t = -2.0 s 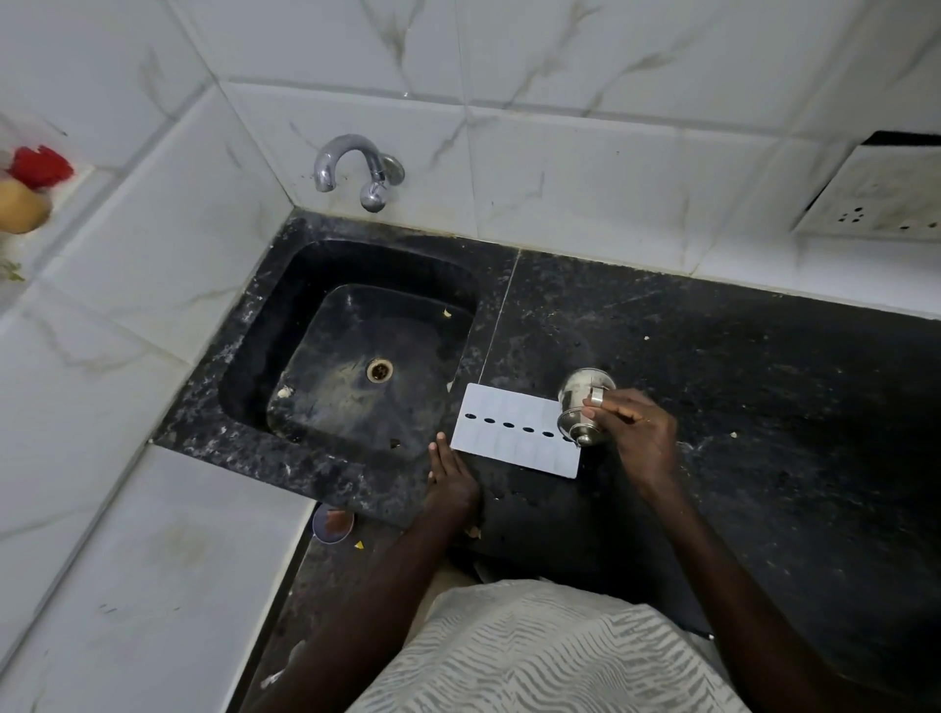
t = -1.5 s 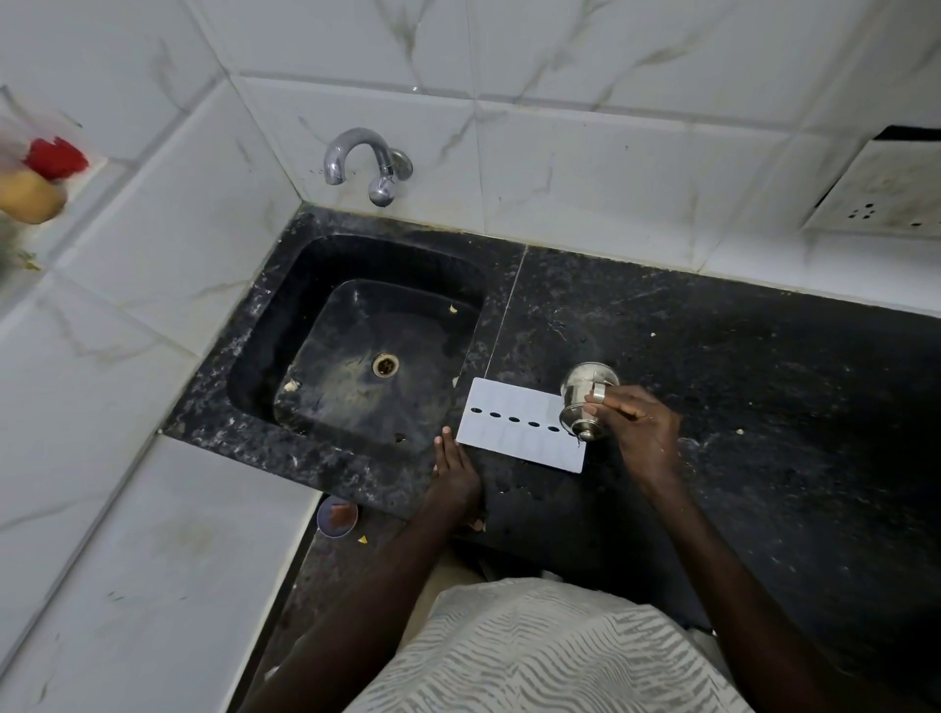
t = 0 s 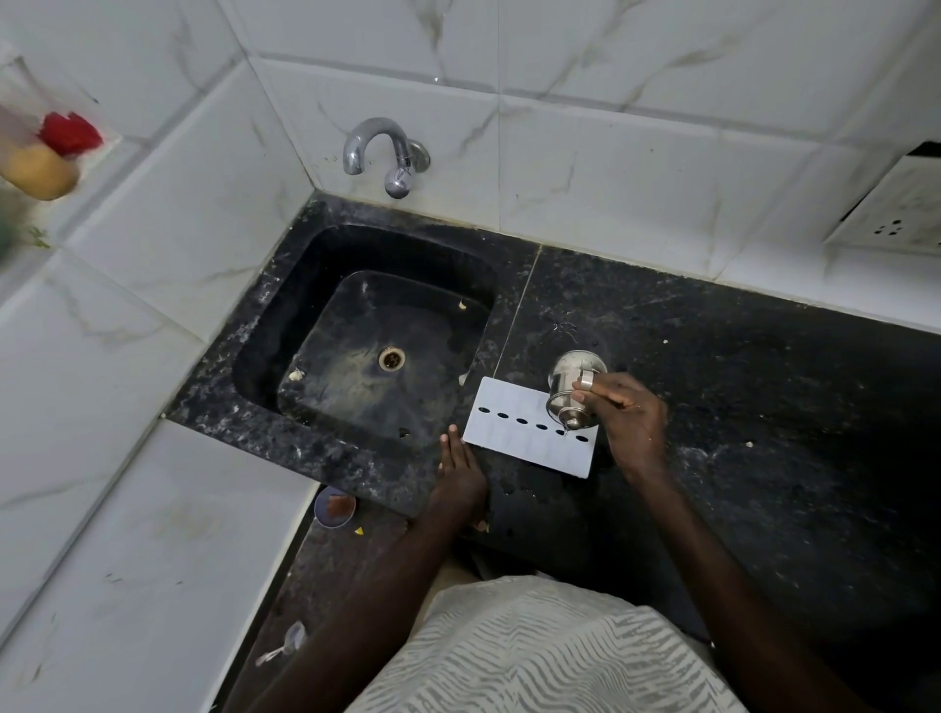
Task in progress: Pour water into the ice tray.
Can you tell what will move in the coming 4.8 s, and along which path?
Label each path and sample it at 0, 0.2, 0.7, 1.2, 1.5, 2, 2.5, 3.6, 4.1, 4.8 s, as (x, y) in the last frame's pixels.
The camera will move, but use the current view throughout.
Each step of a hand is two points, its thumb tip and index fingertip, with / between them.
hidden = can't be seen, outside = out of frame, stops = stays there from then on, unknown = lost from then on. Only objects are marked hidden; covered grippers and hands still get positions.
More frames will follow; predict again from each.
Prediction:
small steel pot with lid: (575, 390) (574, 389) (558, 385) (556, 380) (554, 379) (535, 373) (527, 365) (497, 357) (500, 356) (476, 348)
right hand: (575, 398)/(581, 382) (575, 395)/(580, 381) (560, 390)/(566, 376) (555, 387)/(562, 371) (554, 385)/(560, 367) (538, 373)/(541, 361) (527, 374)/(530, 356) (498, 364)/(503, 344) (500, 364)/(504, 347) (477, 356)/(481, 342)

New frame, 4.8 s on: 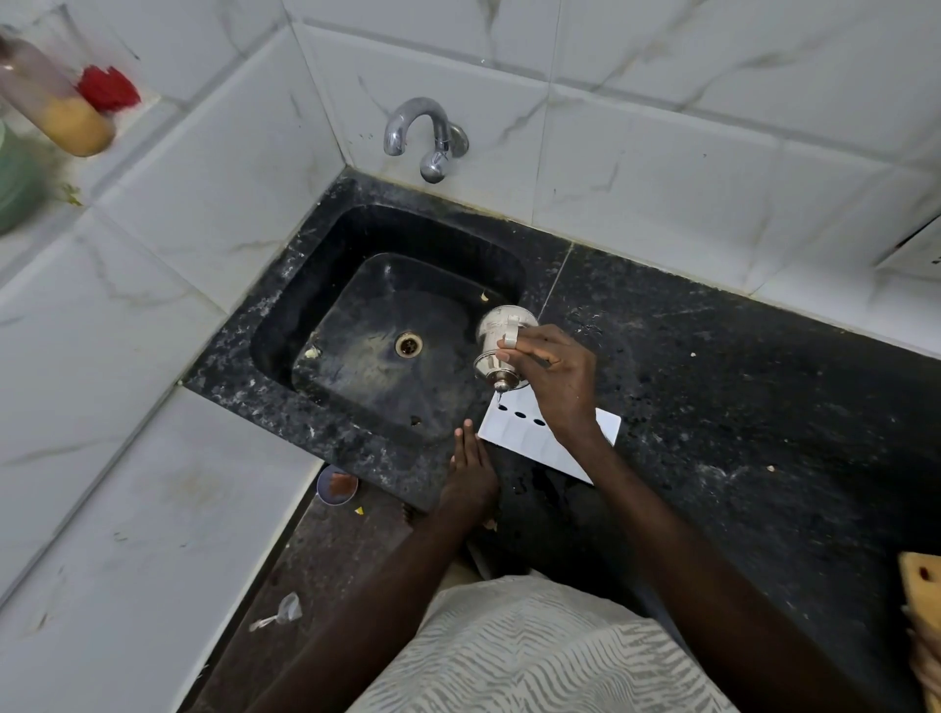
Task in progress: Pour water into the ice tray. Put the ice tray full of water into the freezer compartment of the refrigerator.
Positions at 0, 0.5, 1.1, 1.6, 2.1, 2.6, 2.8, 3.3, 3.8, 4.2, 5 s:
small steel pot with lid: (504, 347) (503, 345) (521, 351) (583, 345) stops
white ice tray: (545, 428) (545, 428) (545, 428) (545, 428) (545, 428) (545, 428) (545, 428) (545, 428) (549, 431) (551, 435) (513, 420)
left hand: (482, 480)/(467, 435) (484, 493)/(465, 437) (483, 494)/(470, 436) (481, 499)/(467, 438) (475, 475)/(469, 436) (482, 486)/(469, 436) (488, 508)/(471, 435) (493, 525)/(474, 427) (477, 426)/(483, 417) (491, 416)/(497, 422) (442, 405)/(450, 415)
right hand: (505, 355)/(510, 341) (505, 358)/(510, 344) (529, 336)/(537, 335) (601, 319)/(604, 328) (598, 310)/(596, 316) (621, 330)/(613, 347) (621, 377)/(613, 386) (606, 436)/(618, 420) (607, 449)/(618, 434) (608, 459)/(612, 437) (585, 427)/(591, 399)

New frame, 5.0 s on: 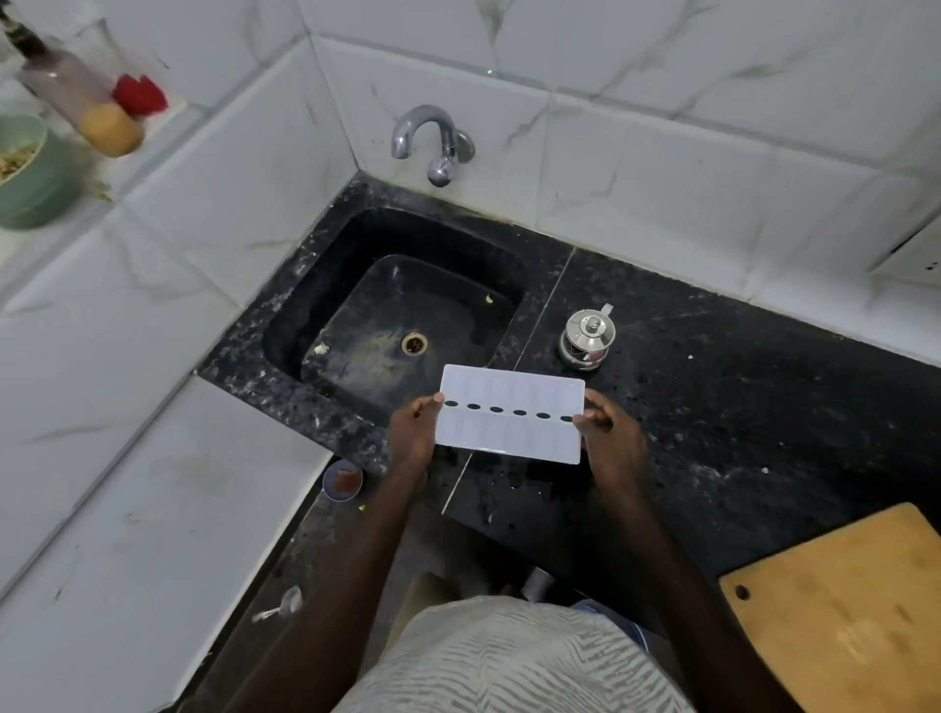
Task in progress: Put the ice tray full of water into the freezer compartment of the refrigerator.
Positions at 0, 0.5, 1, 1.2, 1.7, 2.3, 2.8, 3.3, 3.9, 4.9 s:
white ice tray: (509, 413) (442, 432) (341, 486) (294, 518) (137, 689) outside outside outside outside hidden
left hand: (440, 397)/(448, 407) (360, 435)/(370, 437) (247, 516)/(252, 504) (197, 562)/(198, 546) outside outside outside outside outside unknown
right hand: (578, 421)/(584, 394) (510, 417)/(514, 398) (404, 450)/(403, 430) (355, 474)/(355, 454) (185, 612)/(181, 593) outside outside outside outside unknown

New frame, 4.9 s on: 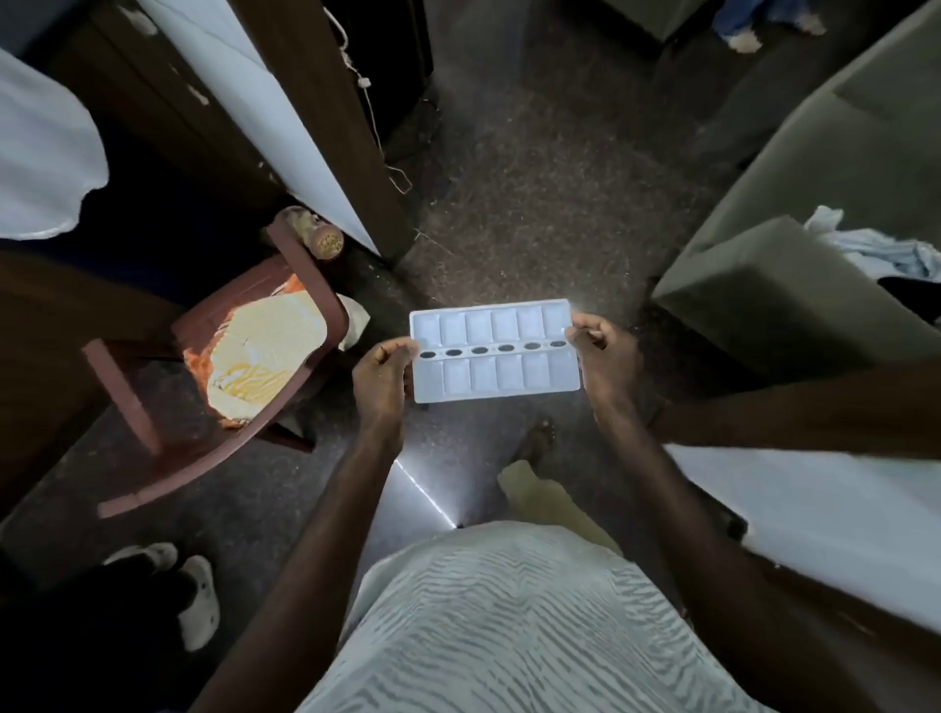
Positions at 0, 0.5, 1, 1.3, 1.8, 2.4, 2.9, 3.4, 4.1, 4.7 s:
white ice tray: (494, 350) (532, 210) (520, 103) (514, 17) outside outside outside outside outside outside
left hand: (414, 347)/(418, 347) (460, 219)/(459, 234) (455, 120)/(458, 129) (456, 39)/(459, 49) outside outside outside outside outside outside
right hand: (573, 332)/(573, 321) (593, 169)/(588, 162) (564, 60)/(560, 58) outside outside outside outside outside outside outside

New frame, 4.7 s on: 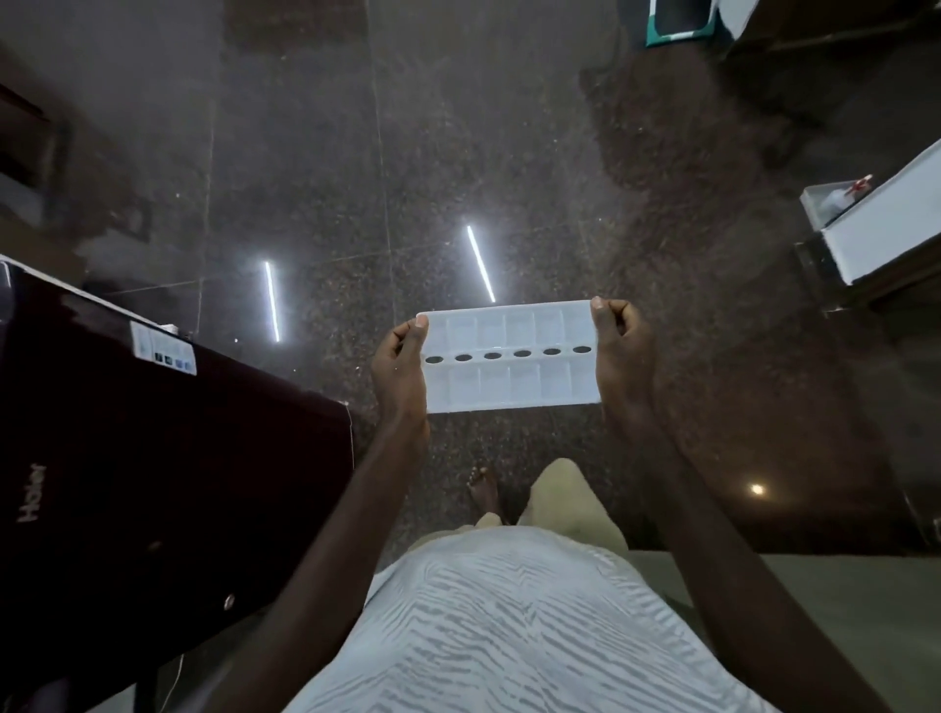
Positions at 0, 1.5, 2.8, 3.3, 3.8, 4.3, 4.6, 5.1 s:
white ice tray: (509, 356) (496, 366) outside outside outside outside outside outside
maroon refrigerator door: (154, 478) (154, 478) (154, 478) (154, 478) (153, 439) (151, 437) (161, 440) (211, 434)
left hand: (424, 322)/(432, 326) (456, 444)/(443, 443) outside outside outside outside outside outside
right hand: (598, 302)/(590, 316) (467, 272)/(475, 286) outside outside outside outside outside (15, 703)/(28, 672)

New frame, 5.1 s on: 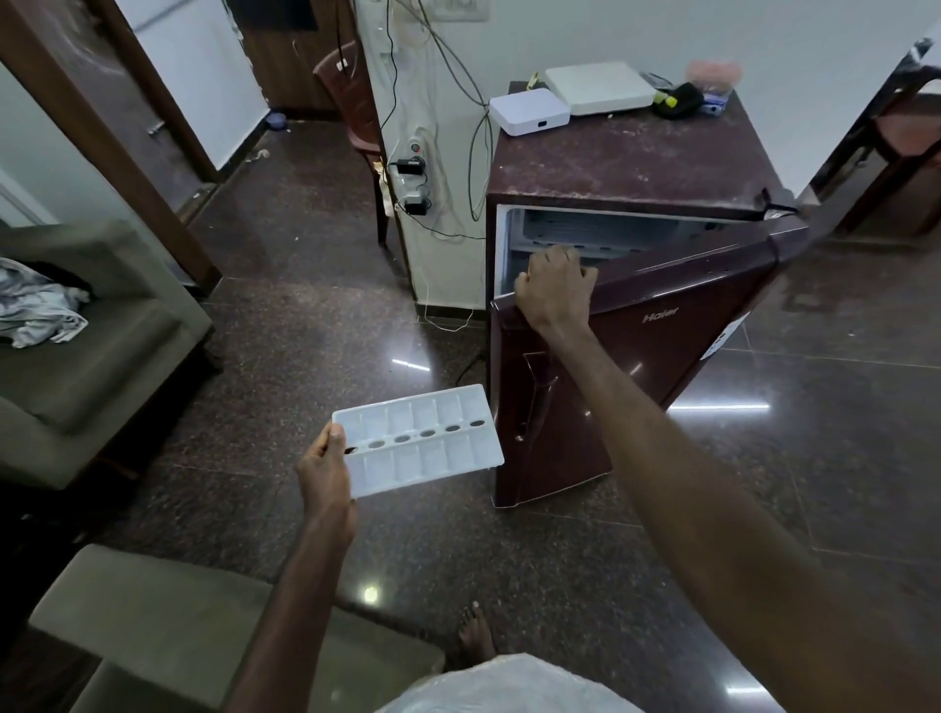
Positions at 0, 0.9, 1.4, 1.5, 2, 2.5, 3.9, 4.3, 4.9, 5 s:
white ice tray: (418, 440) (459, 516) (501, 504) (502, 492) (520, 384) (553, 316) hidden hidden hidden hidden
maroon refrigerator door: (635, 360) (663, 430) (732, 441) (748, 438) stops
left hand: (339, 427)/(346, 420) (375, 494)/(390, 490) (419, 484)/(439, 488) (422, 471)/(439, 469) (454, 365)/(465, 366) (502, 295)/(510, 295) unknown
right hand: (530, 273)/(538, 276) (644, 397)/(691, 356) (662, 427)/(687, 403) (625, 429)/(628, 444) (590, 372)/(583, 379) (606, 323)/(609, 318) unknown

